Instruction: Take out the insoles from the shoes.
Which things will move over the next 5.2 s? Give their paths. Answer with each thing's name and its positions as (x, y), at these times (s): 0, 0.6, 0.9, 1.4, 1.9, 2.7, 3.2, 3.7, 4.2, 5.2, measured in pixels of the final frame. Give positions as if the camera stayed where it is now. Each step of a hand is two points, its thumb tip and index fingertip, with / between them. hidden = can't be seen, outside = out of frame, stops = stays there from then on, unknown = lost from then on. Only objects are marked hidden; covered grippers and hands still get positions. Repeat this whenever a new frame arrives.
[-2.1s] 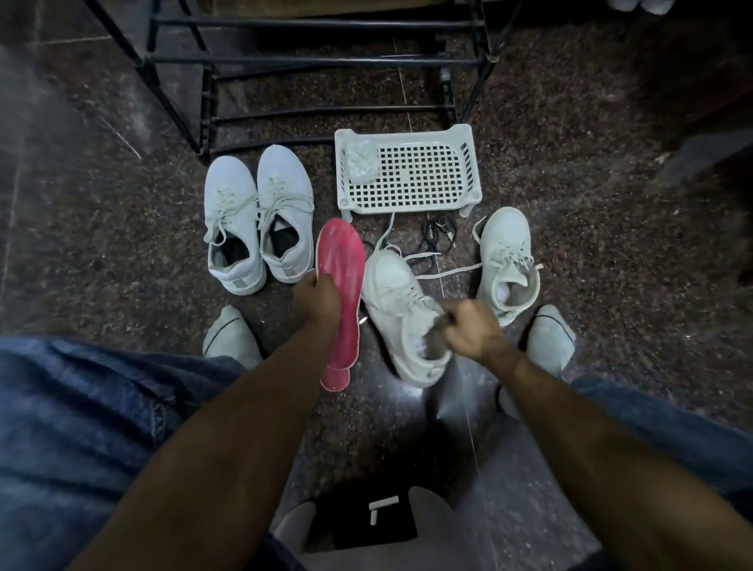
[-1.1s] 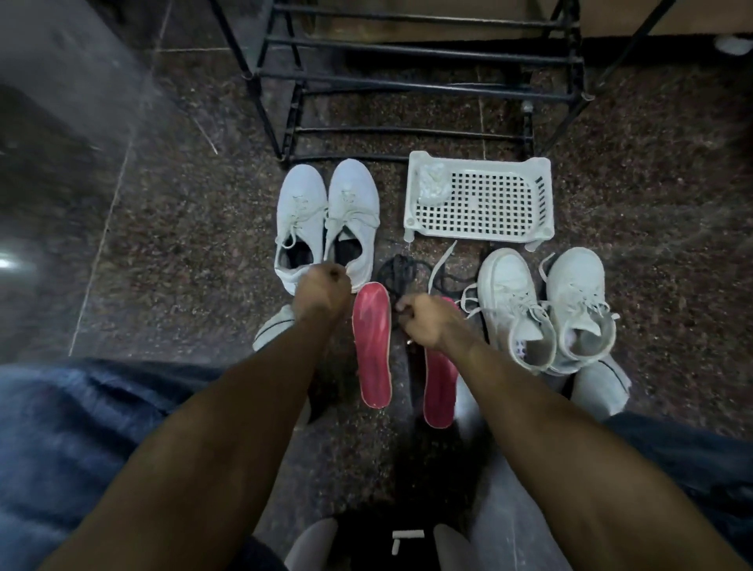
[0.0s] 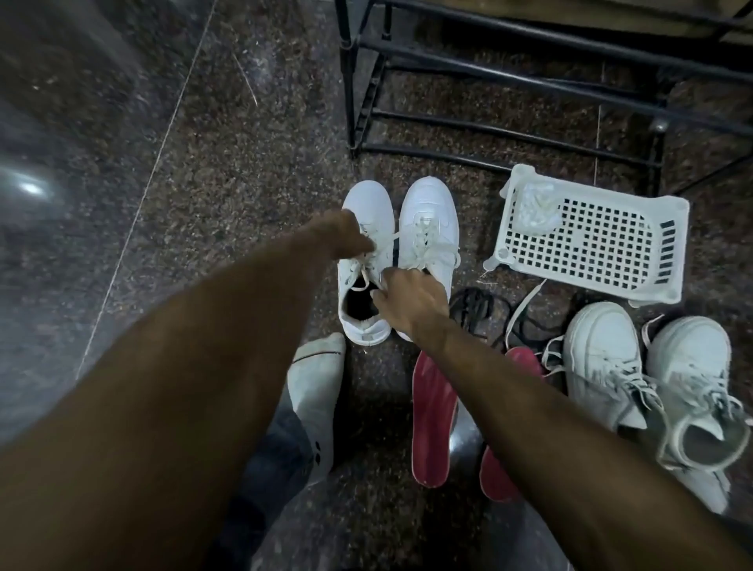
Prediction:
white lace-up sneaker: (366, 261) (366, 261) (365, 261) (365, 260) (364, 261) (358, 261) (360, 259) (359, 263) (355, 259) (351, 255)
left hand: (370, 247)/(342, 242) (346, 217)/(346, 221) (316, 154)/(331, 163) (346, 255)/(355, 252) (351, 257)/(357, 251) (348, 227)/(344, 223) (352, 256)/(351, 254) (350, 259)/(340, 231) (328, 276)/(320, 266) (352, 231)/(372, 188)
right hand: (379, 284)/(389, 283) (392, 287)/(387, 282) (390, 289)/(390, 282) (394, 290)/(392, 284) (393, 289)/(390, 288) (385, 293)/(390, 298) (381, 283)/(383, 282) (385, 281)/(389, 289) (399, 272)/(403, 273) (356, 253)/(364, 262)

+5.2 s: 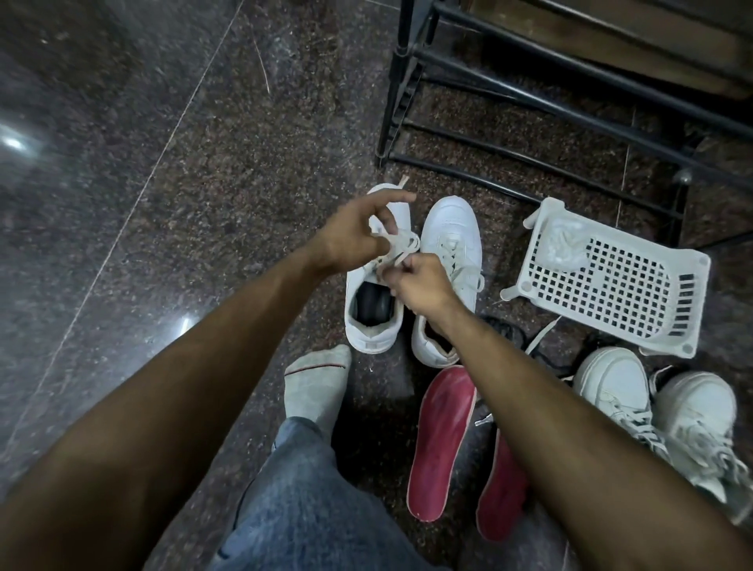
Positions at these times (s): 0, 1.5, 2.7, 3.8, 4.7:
left hand: (380, 246)/(408, 204) (364, 293)/(366, 290) (377, 269)/(371, 271) (376, 271)/(370, 275) (381, 276)/(376, 281)
right hand: (381, 269)/(388, 279) (406, 287)/(411, 286) (374, 324)/(398, 303) (387, 314)/(388, 315) (385, 322)/(389, 329)

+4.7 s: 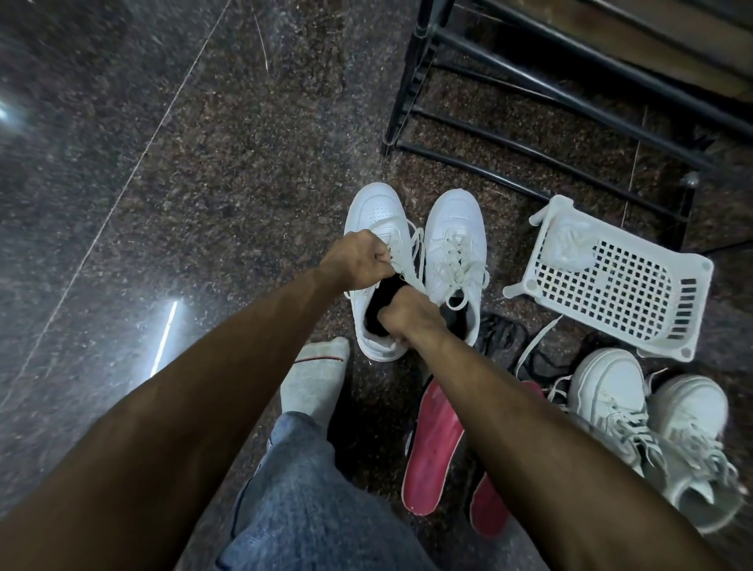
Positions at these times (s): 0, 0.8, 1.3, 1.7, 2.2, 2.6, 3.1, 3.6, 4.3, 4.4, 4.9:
white lace-up sneaker: (381, 268) (386, 273) (395, 273) (399, 274) (407, 304) (388, 289) (386, 258) (432, 247) stops
white lace-up sneaker: (454, 265) (454, 265) (454, 265) (454, 265) (454, 265) (454, 265) (454, 265) (447, 277) (445, 278) (444, 278) (453, 281)
black insole: (381, 301) (386, 307) (406, 334) (474, 426) (410, 459) (373, 447) (383, 429) stops
left hand: (385, 268)/(380, 273) (389, 271)/(384, 274) (387, 273)/(382, 275) (385, 261)/(377, 254) (368, 253)/(374, 235) (374, 331)/(375, 312) (378, 295)/(377, 269) (460, 283)/(452, 290) (460, 284)/(439, 273) (461, 280)/(451, 267) (484, 68)/(484, 94)
right hand: (387, 315)/(391, 323) (394, 295)/(403, 306) (424, 337)/(432, 349) (517, 442)/(544, 445) (443, 512)/(445, 511) (387, 500)/(383, 494) (464, 388)/(464, 349) (477, 317)/(474, 315) stops

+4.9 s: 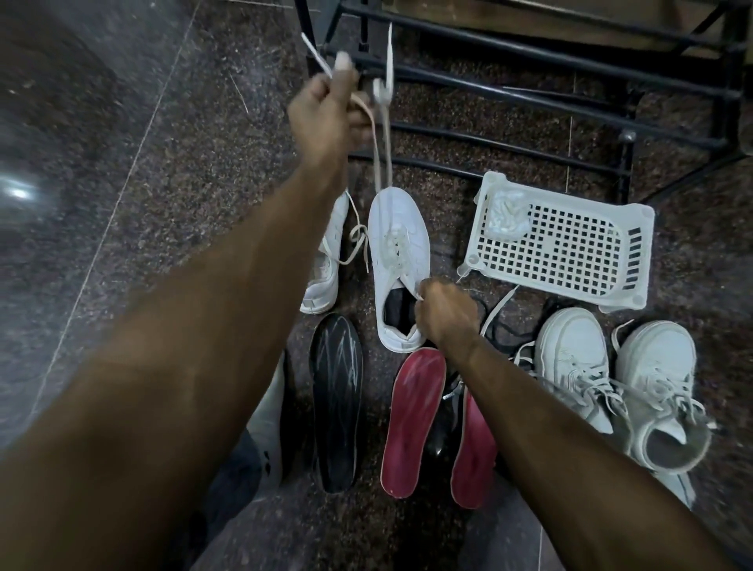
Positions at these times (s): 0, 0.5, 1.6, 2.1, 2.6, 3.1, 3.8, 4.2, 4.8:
left hand: (351, 73)/(359, 95) (395, 279)/(395, 274) (357, 191)/(350, 163) (402, 291)/(394, 263) (400, 290)/(378, 279) (367, 290)/(366, 275) (407, 285)/(401, 281) (407, 260)/(399, 268) (408, 270)/(403, 275)
right hand: (425, 300)/(424, 296) (414, 274)/(416, 264) (412, 291)/(415, 282) (424, 278)/(425, 272) (410, 300)/(426, 281) (431, 295)/(435, 294) (431, 290)/(432, 286) (445, 311)/(438, 295) (408, 327)/(429, 320)

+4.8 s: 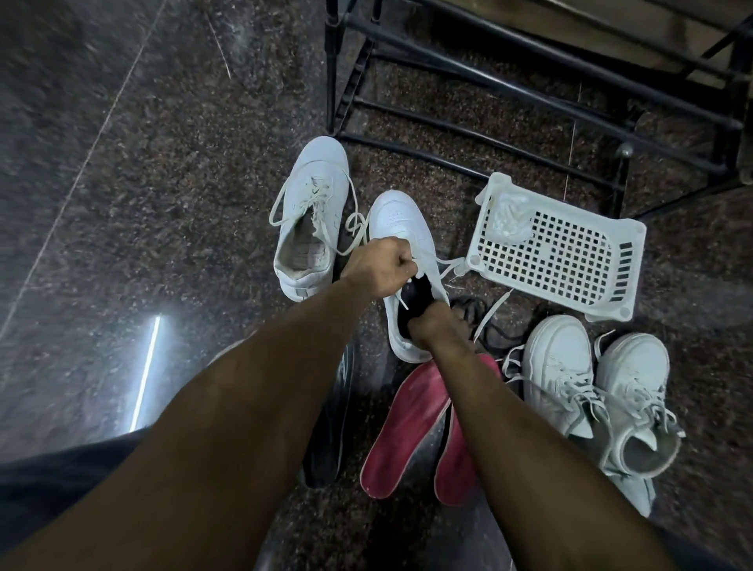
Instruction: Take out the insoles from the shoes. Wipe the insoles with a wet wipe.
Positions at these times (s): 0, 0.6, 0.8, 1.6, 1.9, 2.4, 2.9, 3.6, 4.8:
black insole: (329, 418) (329, 418) (329, 418) (329, 418) (329, 418) (329, 418) (324, 393) (290, 377) (356, 428)
black insole: (413, 301) (418, 299) (419, 302) (431, 347) (494, 514) (380, 546) (363, 467) (345, 484) (345, 484)
left hand: (411, 266)/(405, 270) (410, 270)/(408, 274) (410, 268)/(409, 272) (411, 275)/(411, 277) (413, 283)/(411, 285) (350, 301)/(356, 318) (321, 379)/(296, 372) (319, 373)/(327, 367) (474, 263)/(478, 240)
right hand: (404, 324)/(424, 318) (419, 315)/(433, 310) (421, 318)/(435, 310) (448, 326)/(453, 330) (501, 398)/(523, 410) (417, 484)/(420, 478) (387, 462)/(396, 466) (422, 489)/(428, 496) (545, 211)/(557, 216)

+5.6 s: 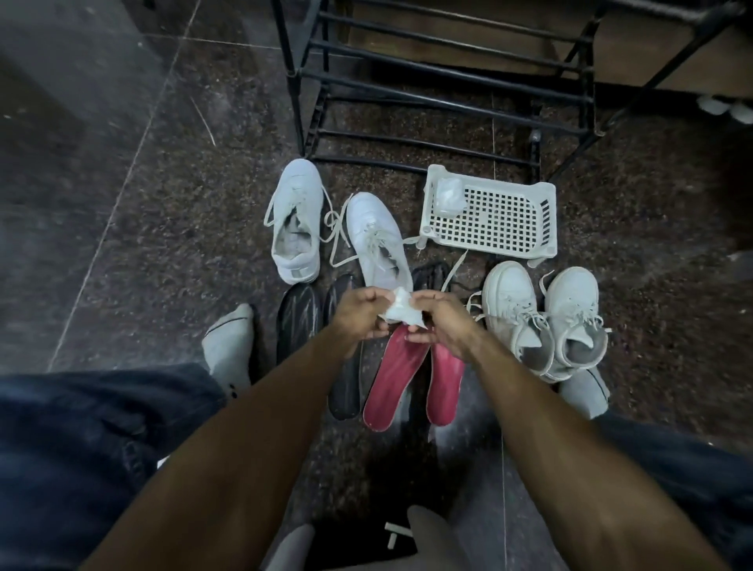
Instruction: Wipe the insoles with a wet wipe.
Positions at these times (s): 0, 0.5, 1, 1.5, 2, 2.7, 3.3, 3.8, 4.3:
black insole: (298, 324) (296, 336) (314, 345) (395, 348) (454, 340) (480, 402) (481, 414) (484, 395) (471, 371)
white wet wipe: (402, 310) (379, 360) (370, 343) (418, 311) (449, 301) (506, 244) (495, 296) (517, 278) (486, 314)
left hand: (392, 299)/(397, 302) (294, 364)/(272, 362) (308, 342)/(309, 341) (386, 309)/(418, 310) (429, 265)/(487, 296) (475, 303)/(521, 342) (470, 297)/(534, 357) (468, 284)/(526, 342) (455, 271)/(494, 324)
right hand: (407, 303)/(401, 303) (380, 357)/(380, 353) (371, 342)/(374, 340) (412, 314)/(412, 317) (451, 301)/(444, 283) (521, 233)/(512, 231) (513, 292)/(505, 303) (532, 267)/(523, 262) (501, 312)/(486, 315)

